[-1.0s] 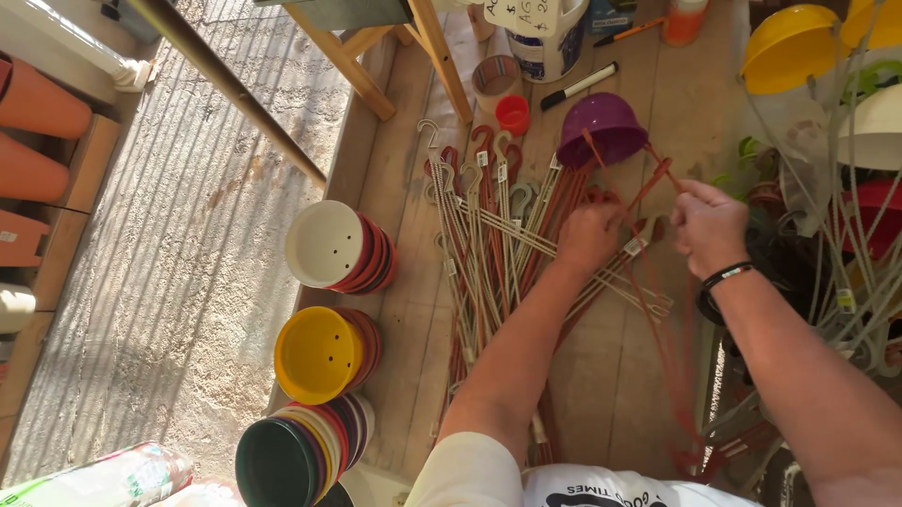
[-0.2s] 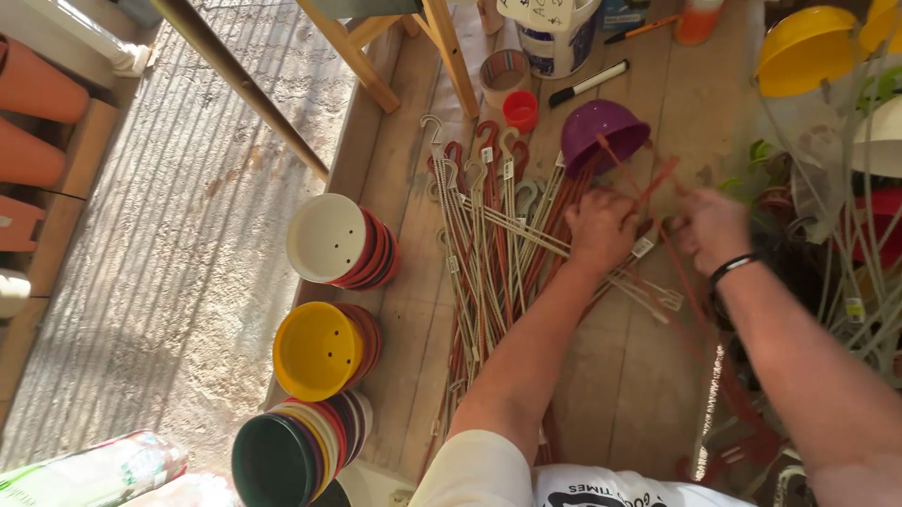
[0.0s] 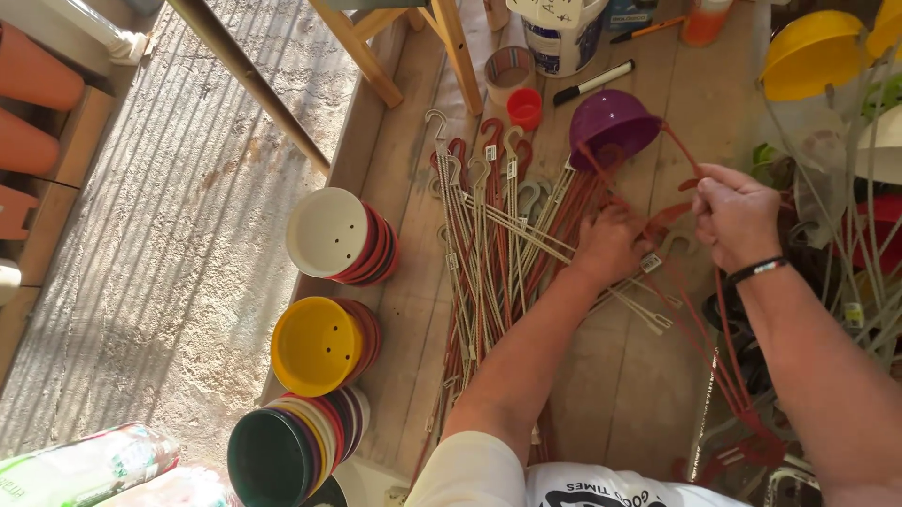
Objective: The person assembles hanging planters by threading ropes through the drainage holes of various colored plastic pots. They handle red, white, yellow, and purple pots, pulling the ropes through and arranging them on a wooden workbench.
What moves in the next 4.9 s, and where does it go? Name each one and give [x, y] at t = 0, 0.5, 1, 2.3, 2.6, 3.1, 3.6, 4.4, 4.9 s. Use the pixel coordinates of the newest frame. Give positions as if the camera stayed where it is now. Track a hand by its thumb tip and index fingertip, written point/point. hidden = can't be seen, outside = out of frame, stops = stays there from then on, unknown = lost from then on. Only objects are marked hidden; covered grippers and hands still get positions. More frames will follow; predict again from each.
purple plastic pot: [613, 130] [591, 107] [610, 60] outside [574, 445] [570, 379] [574, 364] [576, 364] [575, 356]
red-brown three-strand pot hanger: [708, 303] [649, 289] [714, 233] [798, 390] [750, 245] [764, 202] [704, 165] [689, 172] [667, 166]
left hand: [646, 245]/[646, 230] [584, 238]/[588, 202] [510, 274]/[505, 224] outside/[518, 458] outside/[510, 417] [521, 411]/[517, 340] [529, 432]/[516, 356] [538, 415]/[518, 345] [533, 392]/[513, 335]
right hand: [703, 182]/[699, 167] [644, 201]/[644, 171] [726, 247]/[719, 201] [622, 474]/[605, 448] [632, 366]/[629, 361] [642, 333]/[631, 339] [617, 292]/[613, 287] [639, 297]/[622, 300] [628, 289]/[625, 291]

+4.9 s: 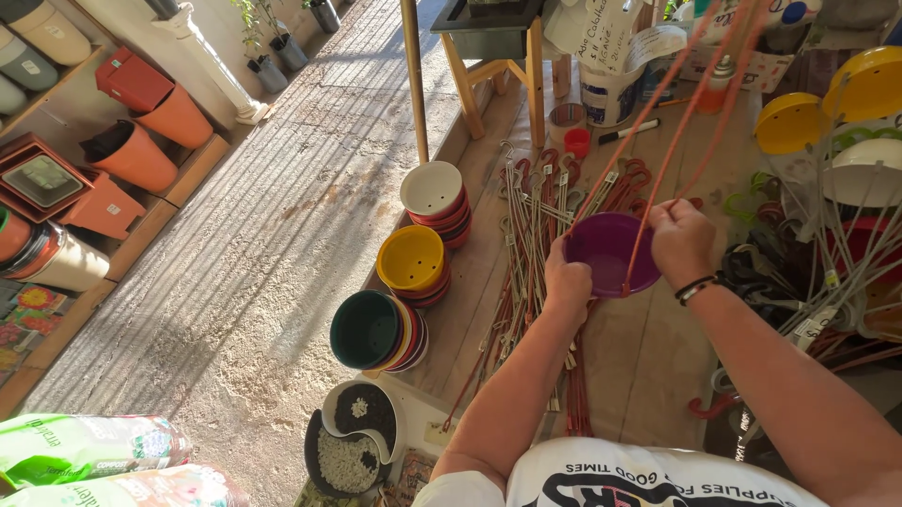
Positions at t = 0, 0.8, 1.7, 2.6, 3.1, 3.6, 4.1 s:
purple plastic pot: [613, 255] [623, 256] [626, 260] [646, 303] [628, 263] [616, 270] [639, 305]
red-brown three-strand pot hanger: [679, 120] [739, 125] [757, 121] [683, 113] [693, 119] [689, 154] [640, 117]
left hand: [583, 266]/[570, 232] [589, 276]/[585, 227] [590, 279]/[585, 230] [613, 284]/[625, 271] [576, 233]/[597, 237] [577, 281]/[578, 247] [601, 294]/[618, 267]
right hand: [653, 211]/[652, 217] [664, 210]/[658, 219] [669, 211]/[660, 226] [628, 253]/[619, 247] [665, 223]/[664, 229] [664, 213]/[662, 213] [612, 240]/[615, 220]

